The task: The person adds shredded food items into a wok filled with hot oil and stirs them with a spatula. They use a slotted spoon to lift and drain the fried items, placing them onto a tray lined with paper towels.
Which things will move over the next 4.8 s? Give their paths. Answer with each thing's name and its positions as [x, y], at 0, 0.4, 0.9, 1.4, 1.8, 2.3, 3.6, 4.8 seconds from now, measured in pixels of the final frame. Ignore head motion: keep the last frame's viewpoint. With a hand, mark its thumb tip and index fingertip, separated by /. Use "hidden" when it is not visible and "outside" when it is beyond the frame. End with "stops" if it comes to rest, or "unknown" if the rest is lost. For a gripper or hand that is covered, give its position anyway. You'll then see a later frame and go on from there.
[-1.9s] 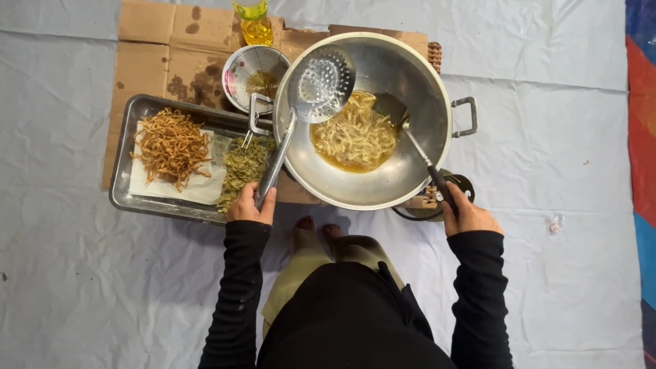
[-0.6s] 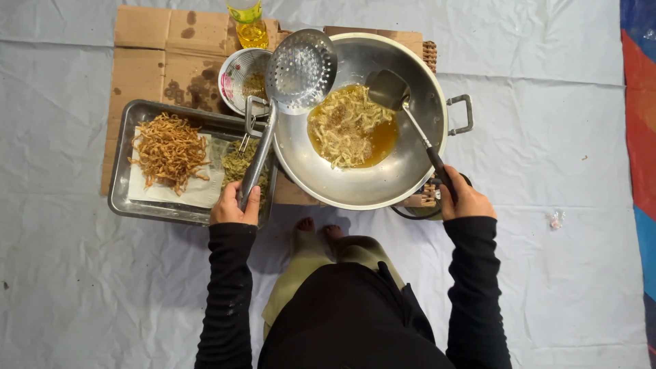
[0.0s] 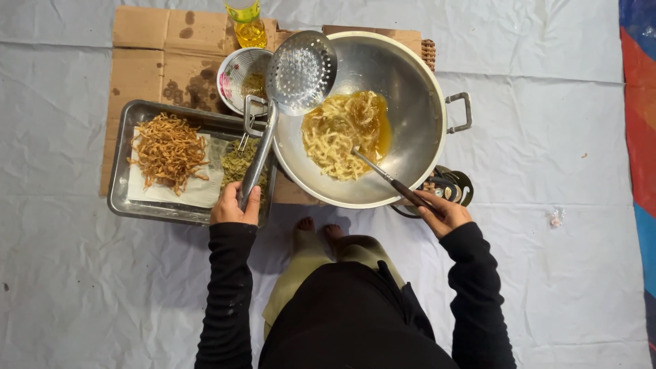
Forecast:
metal spatula with dark handle: [373, 166] [383, 164] [384, 163] [407, 125] [399, 123] [369, 167] [368, 170] [399, 137]
pale shredded food strips: [341, 136] [350, 134] [344, 120] [351, 123] [352, 127] [344, 135] [337, 138] [348, 121]
right hand: [418, 206]/[413, 188] [435, 217]/[432, 197] [429, 217]/[427, 196] [436, 191]/[443, 172] [423, 182]/[428, 165] [409, 206]/[408, 190] [415, 209]/[411, 194] [434, 197]/[434, 176]

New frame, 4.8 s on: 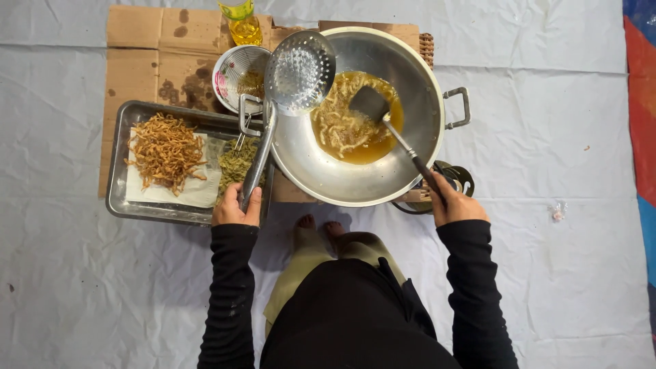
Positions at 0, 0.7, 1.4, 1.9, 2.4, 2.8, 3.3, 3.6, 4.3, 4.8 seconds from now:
metal spatula with dark handle: [396, 134] [375, 151] [390, 147] [384, 137] [405, 118] [367, 162] [387, 147] [417, 130] [363, 165] [380, 158]
pale shredded food strips: [344, 119] [343, 128] [341, 131] [343, 130] [348, 126] [339, 136] [349, 131] [353, 131] [330, 144] [336, 143]
right hand: [432, 195]/[432, 173] [411, 197]/[411, 180] [442, 206]/[441, 185] [424, 194]/[423, 172] [433, 182]/[436, 162] [407, 200]/[405, 182] [438, 208]/[438, 185] [451, 196]/[452, 174] [413, 212]/[411, 193] [440, 216]/[439, 196]

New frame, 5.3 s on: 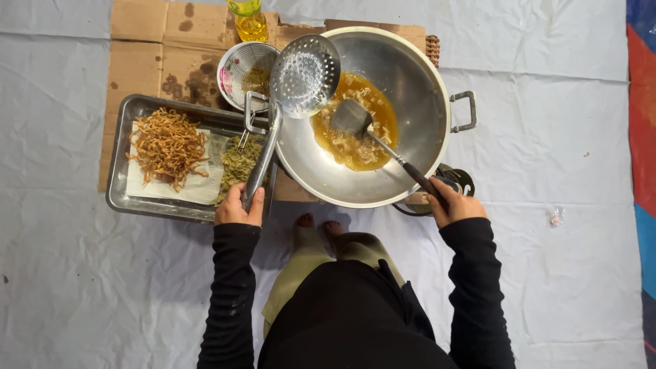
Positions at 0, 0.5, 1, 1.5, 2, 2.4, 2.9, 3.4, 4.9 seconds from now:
metal spatula with dark handle: [383, 146] [419, 117] [371, 159] [390, 147] [407, 146] [365, 176] [384, 150] [374, 152] [391, 134]
pale shredded food strips: [357, 132] [355, 126] [344, 128] [345, 133] [348, 126] [336, 140] [346, 131] [355, 126] [354, 131]
right hand: [429, 199]/[431, 180] [448, 182]/[455, 164] [415, 204]/[417, 191] [441, 208]/[444, 188] [440, 205]/[442, 185] [417, 219]/[412, 203] [437, 213]/[438, 193] [420, 208]/[421, 189] [429, 182]/[429, 165]

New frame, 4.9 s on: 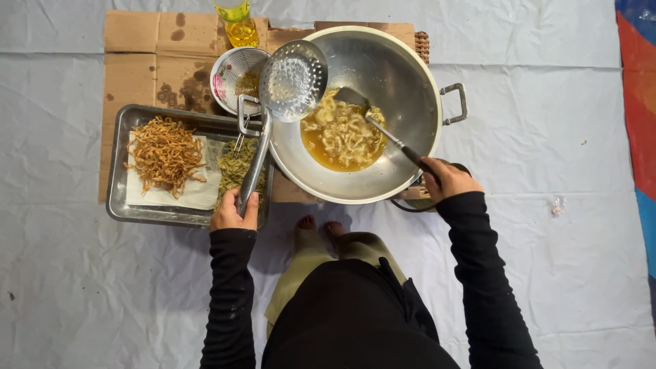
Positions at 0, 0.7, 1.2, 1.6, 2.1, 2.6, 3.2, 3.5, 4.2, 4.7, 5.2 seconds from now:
metal spatula with dark handle: [383, 130] [388, 148] [393, 115] [364, 156] [377, 145] [413, 121] [364, 166] [368, 148] [375, 144] [364, 163] [404, 135]
pale shredded food strips: [346, 129] [351, 128] [345, 126] [338, 133] [352, 127] [348, 124] [334, 138] [342, 133] [344, 132] [339, 133] [341, 123]
right hand: [424, 175]/[423, 159] [441, 193]/[439, 175] [428, 167]/[428, 151] [411, 190]/[408, 177] [434, 192]/[430, 173] [445, 177]/[445, 159] [415, 201]/[411, 186] [426, 194]/[423, 176] [421, 190]/[419, 174] [424, 202]/[419, 186] [444, 186]/[444, 168]

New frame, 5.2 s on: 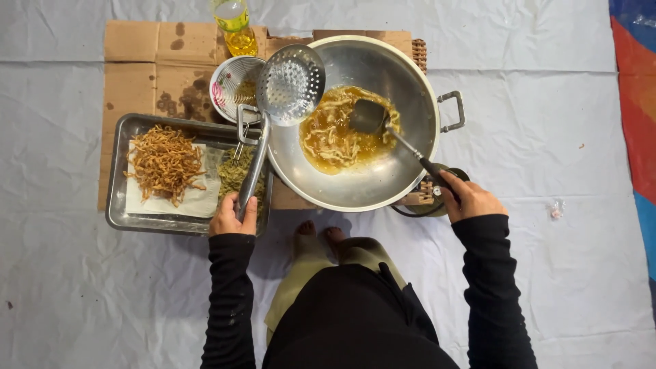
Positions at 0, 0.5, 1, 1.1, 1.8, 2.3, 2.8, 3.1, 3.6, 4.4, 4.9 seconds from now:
metal spatula with dark handle: [403, 141] [406, 131] [365, 169] [365, 164] [392, 124] [363, 168] [416, 123] [393, 157] [364, 166] [394, 126] [364, 164]
pale shredded food strips: [340, 130] [346, 134] [334, 141] [336, 143] [343, 133] [336, 149] [346, 129] [344, 135] [331, 145] [345, 130] [332, 147]
right hand: [443, 192]/[443, 175] [442, 186]/[442, 169] [419, 206]/[415, 191] [420, 205]/[416, 190] [425, 176]/[425, 160] [418, 207]/[414, 191] [451, 182]/[453, 165] [433, 198]/[432, 182] [423, 206]/[419, 191] [428, 180]/[431, 164] [419, 205]/[416, 191]

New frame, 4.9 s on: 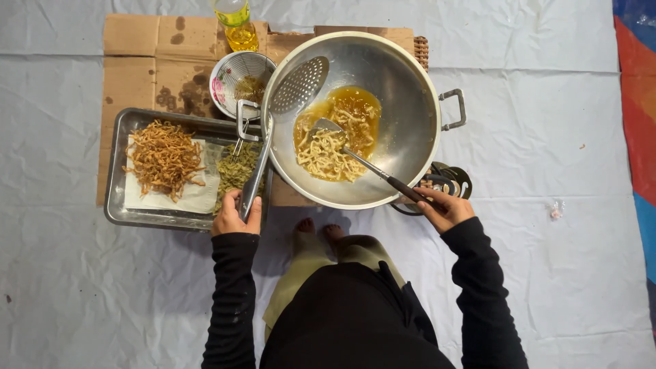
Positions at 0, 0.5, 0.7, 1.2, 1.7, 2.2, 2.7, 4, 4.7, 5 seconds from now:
metal spatula with dark handle: [364, 162] [368, 168] [368, 176] [401, 135] [416, 116] [371, 153] [362, 159] [367, 161] [376, 167] [377, 167]
pale shredded food strips: [332, 145] [342, 140] [343, 133] [352, 122] [342, 128] [337, 125] [336, 137] [333, 145] [345, 129] [348, 121]
right hand: [418, 204]/[416, 190] [428, 214]/[426, 197] [429, 219]/[426, 203] [441, 190]/[442, 174] [445, 178]/[449, 163] [408, 195]/[408, 181] [418, 205]/[417, 187] [423, 205]/[421, 188] [435, 208]/[433, 191] [434, 209]/[433, 194]

